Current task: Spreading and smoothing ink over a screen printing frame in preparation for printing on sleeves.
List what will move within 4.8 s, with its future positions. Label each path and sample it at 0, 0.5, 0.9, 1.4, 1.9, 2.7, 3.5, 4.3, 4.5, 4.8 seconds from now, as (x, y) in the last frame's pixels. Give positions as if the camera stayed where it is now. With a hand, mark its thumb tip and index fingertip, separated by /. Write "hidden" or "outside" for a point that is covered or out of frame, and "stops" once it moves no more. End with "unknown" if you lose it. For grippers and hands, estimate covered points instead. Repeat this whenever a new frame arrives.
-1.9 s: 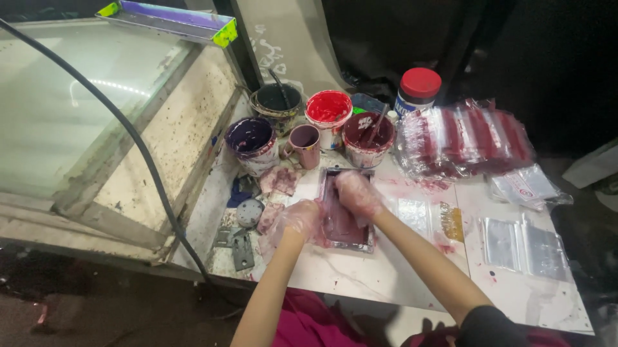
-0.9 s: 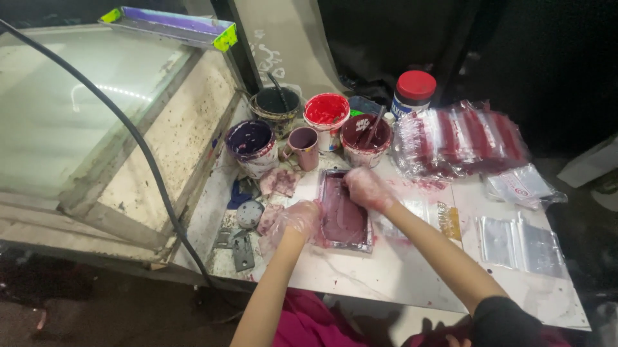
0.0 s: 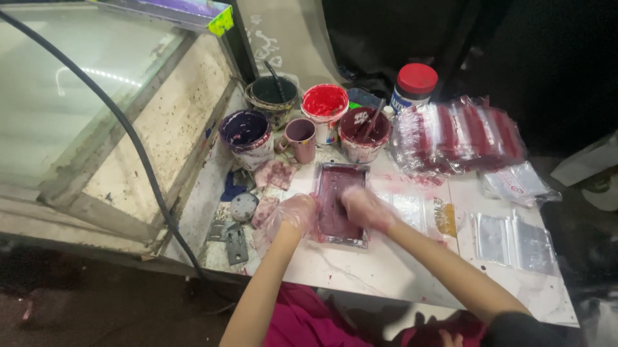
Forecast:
small orange squeegee: (345, 200) (340, 181) (339, 232) (342, 197) (349, 184) (343, 181) (345, 185) (347, 184) (343, 224) (340, 221)
right hand: (350, 208)/(352, 213) (343, 183)/(338, 191) (348, 236)/(350, 245) (347, 199)/(350, 207) (351, 186)/(352, 190) (345, 185)/(348, 191) (345, 189)/(346, 196) (350, 187)/(350, 193) (353, 225)/(355, 234) (342, 224)/(339, 231)

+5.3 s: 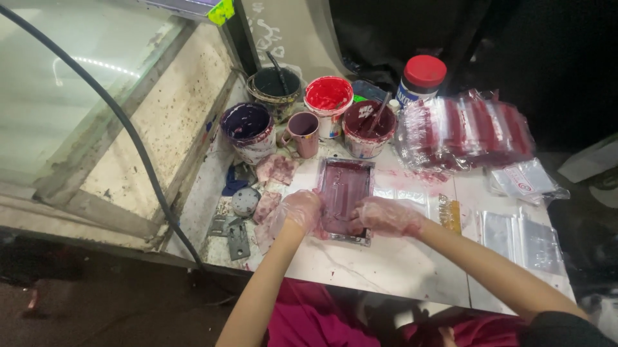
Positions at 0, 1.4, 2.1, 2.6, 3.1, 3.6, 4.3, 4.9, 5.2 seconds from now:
small orange squeegee: (353, 220) (345, 205) (347, 198) (346, 172) (345, 222) (351, 216) (347, 190) (349, 171) (341, 219)
right hand: (363, 228)/(356, 232) (351, 210)/(352, 214) (349, 201)/(351, 205) (348, 176)/(344, 180) (350, 223)/(353, 227) (357, 218)/(359, 223) (347, 195)/(351, 201) (346, 172)/(344, 175) (352, 223)/(348, 225)

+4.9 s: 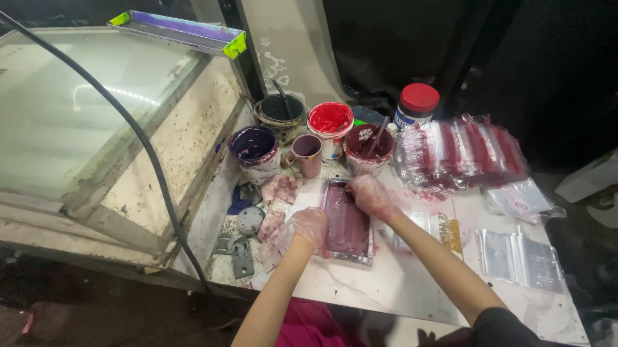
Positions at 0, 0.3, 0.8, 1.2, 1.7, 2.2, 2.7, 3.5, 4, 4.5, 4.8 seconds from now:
small orange squeegee: (350, 190) (343, 236) (351, 193) (347, 234) (349, 220) (343, 251) stops
left hand: (316, 221)/(317, 224) (319, 219)/(319, 222) (316, 222)/(318, 223) (317, 222)/(318, 224) (316, 223)/(317, 224) (318, 231)/(318, 226) (331, 225)/(314, 232) (328, 222)/(314, 229) stops
right hand: (347, 191)/(346, 194) (353, 241)/(350, 243) (351, 197)/(352, 202) (347, 234)/(347, 238) (350, 221)/(349, 230) (351, 236)/(353, 240) (423, 214)/(401, 208) (416, 221)/(403, 214) stops

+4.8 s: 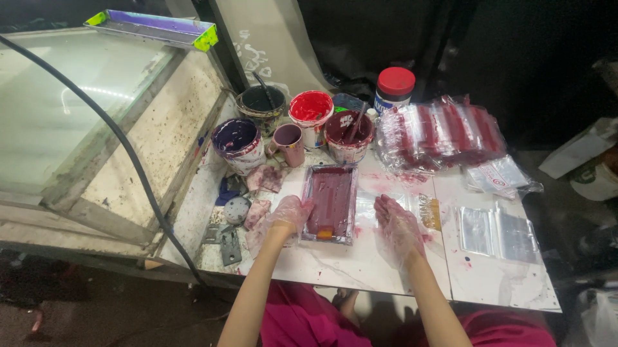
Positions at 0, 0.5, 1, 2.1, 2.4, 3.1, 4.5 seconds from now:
small screen printing frame with maroon ink: (330, 203) (327, 202) (285, 212) (363, 209) stops
small orange squeegee: (326, 232) (326, 232) (326, 232) (326, 232) (326, 232) (326, 232) (360, 225)
left hand: (313, 205)/(301, 216) (312, 203)/(302, 213) (271, 221)/(260, 222) (346, 210)/(333, 218) (345, 212)/(337, 217) (354, 219)/(323, 196) (353, 252)/(335, 215)
right hand: (391, 200)/(383, 195) (391, 202)/(383, 197) (392, 204)/(384, 198) (398, 214)/(390, 218) (392, 233)/(398, 226) (417, 249)/(399, 224) (366, 222)/(365, 232)

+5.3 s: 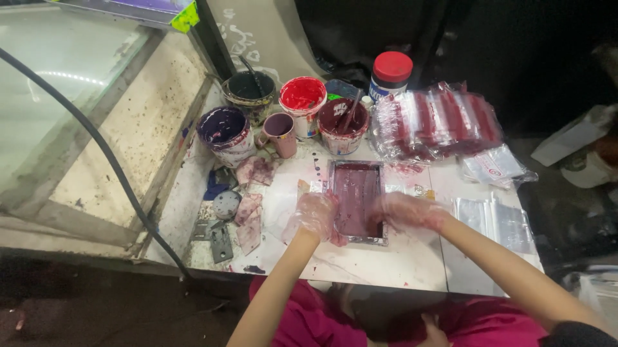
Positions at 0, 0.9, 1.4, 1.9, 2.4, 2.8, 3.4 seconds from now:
small orange squeegee: (377, 214) (357, 186) (360, 222) (363, 184) (368, 180) (370, 226) (361, 204)
left hand: (349, 245)/(328, 205) (351, 242)/(329, 204) (350, 250)/(328, 212) (349, 252)/(323, 220) (349, 252)/(324, 219) (349, 254)/(326, 220) (350, 250)/(329, 213)
right hand: (373, 217)/(365, 225) (360, 193)/(360, 199) (364, 227)/(362, 227) (363, 189)/(364, 193) (373, 185)/(372, 189) (377, 219)/(377, 235) (372, 204)/(363, 216)

